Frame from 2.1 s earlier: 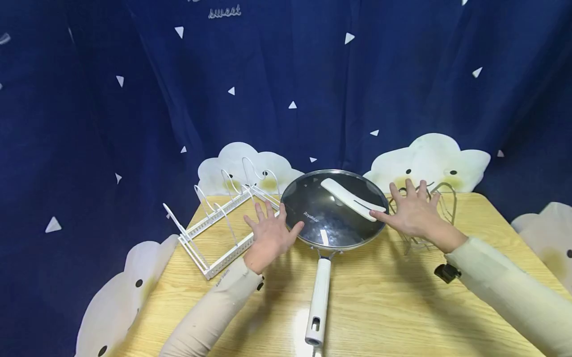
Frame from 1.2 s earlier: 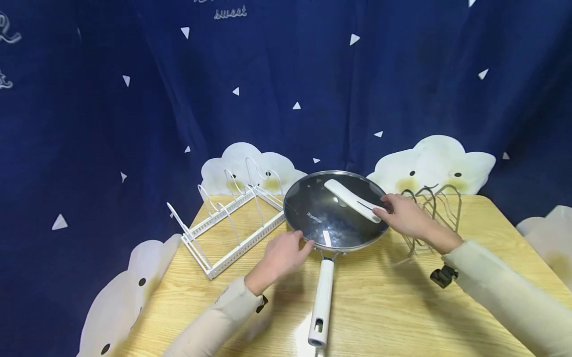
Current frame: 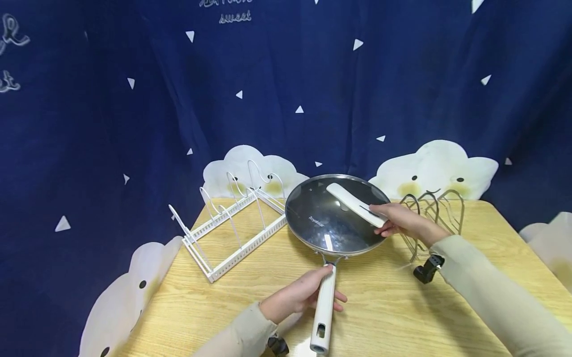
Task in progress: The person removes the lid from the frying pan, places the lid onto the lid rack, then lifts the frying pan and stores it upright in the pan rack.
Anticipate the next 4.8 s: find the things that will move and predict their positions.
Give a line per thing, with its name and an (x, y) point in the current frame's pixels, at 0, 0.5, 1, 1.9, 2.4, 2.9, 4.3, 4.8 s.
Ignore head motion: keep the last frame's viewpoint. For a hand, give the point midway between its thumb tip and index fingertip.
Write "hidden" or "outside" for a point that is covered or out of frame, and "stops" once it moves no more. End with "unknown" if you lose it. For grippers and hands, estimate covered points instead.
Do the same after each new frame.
glass lid with white handle: (339, 213) (338, 213) (338, 212) (338, 213) (338, 213) (338, 213) (340, 202) (350, 188)
left hand: (338, 271) (340, 276) (341, 276) (343, 276) (342, 276) (341, 276) (334, 278) (328, 257)
right hand: (371, 213) (366, 210) (362, 207) (361, 214) (361, 212) (360, 214) (365, 208) (374, 198)

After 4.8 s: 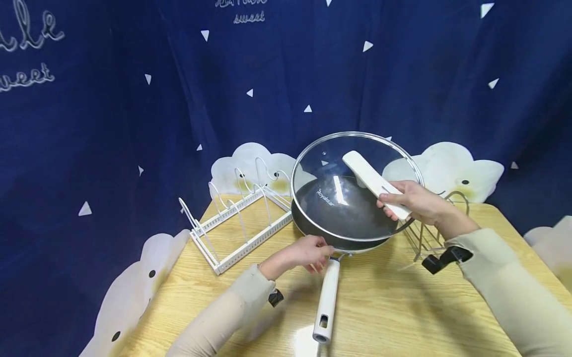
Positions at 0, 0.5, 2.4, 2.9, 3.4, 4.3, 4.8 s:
glass lid with white handle: (357, 185) (389, 172) (480, 158) (490, 159) (491, 156) (496, 159) (492, 167)
left hand: (334, 253) (352, 239) unknown
right hand: (380, 196) (404, 189) (487, 179) (497, 183) (497, 183) (494, 190) (487, 197)

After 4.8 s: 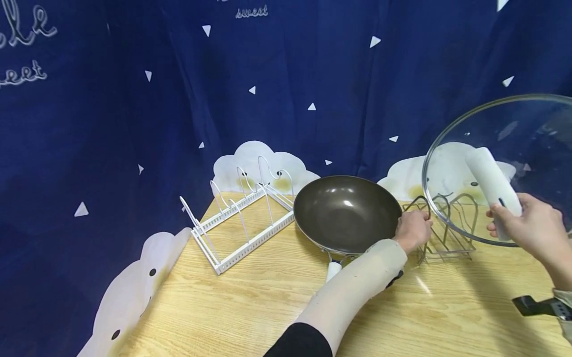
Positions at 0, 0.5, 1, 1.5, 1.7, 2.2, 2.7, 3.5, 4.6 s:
glass lid with white handle: (505, 171) (503, 181) (497, 188) (492, 193) (489, 193) (481, 191) (475, 190) (483, 194) (482, 195)
right hand: (499, 202) (487, 212) (480, 218) (471, 219) (469, 221) (463, 220) (457, 217) (462, 218) (463, 216)

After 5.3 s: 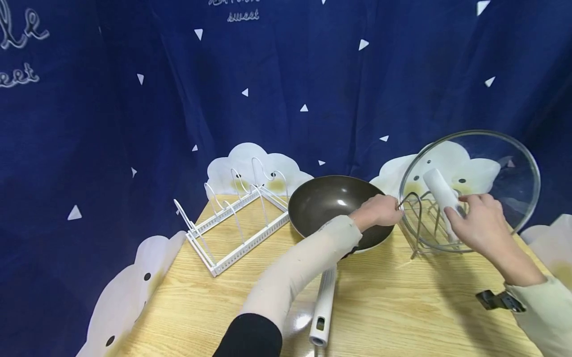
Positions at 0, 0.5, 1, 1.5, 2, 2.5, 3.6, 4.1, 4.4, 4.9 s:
left hand: (397, 214) (371, 225) (346, 238) (322, 261) (326, 289) (336, 301) (346, 306) (354, 306) (359, 307) (370, 307)
right hand: (456, 203) (421, 216) (393, 237) (368, 259) (344, 265) (330, 267) (331, 266) (335, 267) (338, 268) (344, 270)

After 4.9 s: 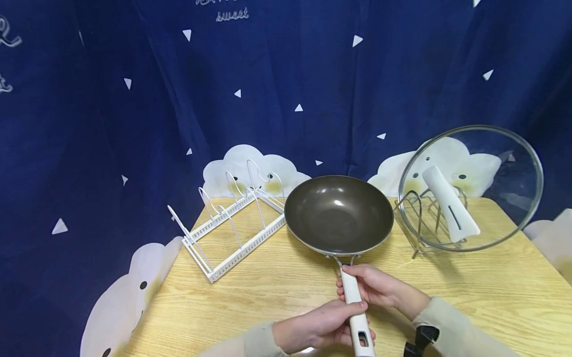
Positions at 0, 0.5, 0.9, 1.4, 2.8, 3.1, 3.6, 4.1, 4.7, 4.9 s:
white frying pan with dark interior: (339, 216) (339, 216) (339, 216) (339, 216) (338, 217) (341, 211) (341, 199) (343, 188) (347, 169) (347, 166)
left hand: (370, 312) (379, 311) (380, 311) (380, 310) (380, 312) (383, 313) (385, 314) (385, 310) (381, 300) (381, 300)
right hand: (343, 273) (347, 273) (346, 271) (344, 269) (344, 269) (345, 268) (346, 265) (347, 261) (347, 250) (347, 249)

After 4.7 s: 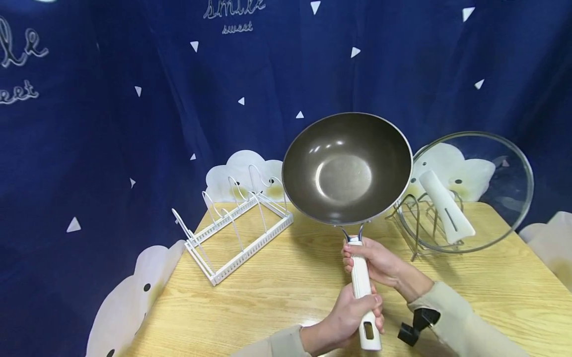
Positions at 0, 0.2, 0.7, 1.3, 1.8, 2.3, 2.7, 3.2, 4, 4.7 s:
white frying pan with dark interior: (347, 172) (346, 169) (340, 155) (333, 148) (331, 146) (319, 144) (301, 147) (283, 152) (270, 161) (262, 171)
left hand: (381, 298) (381, 297) (381, 288) (376, 283) (374, 284) (373, 281) (371, 274) (363, 269) (356, 265) (347, 263)
right hand: (348, 250) (348, 249) (344, 240) (339, 237) (334, 238) (333, 235) (328, 234) (316, 233) (307, 234) (299, 237)

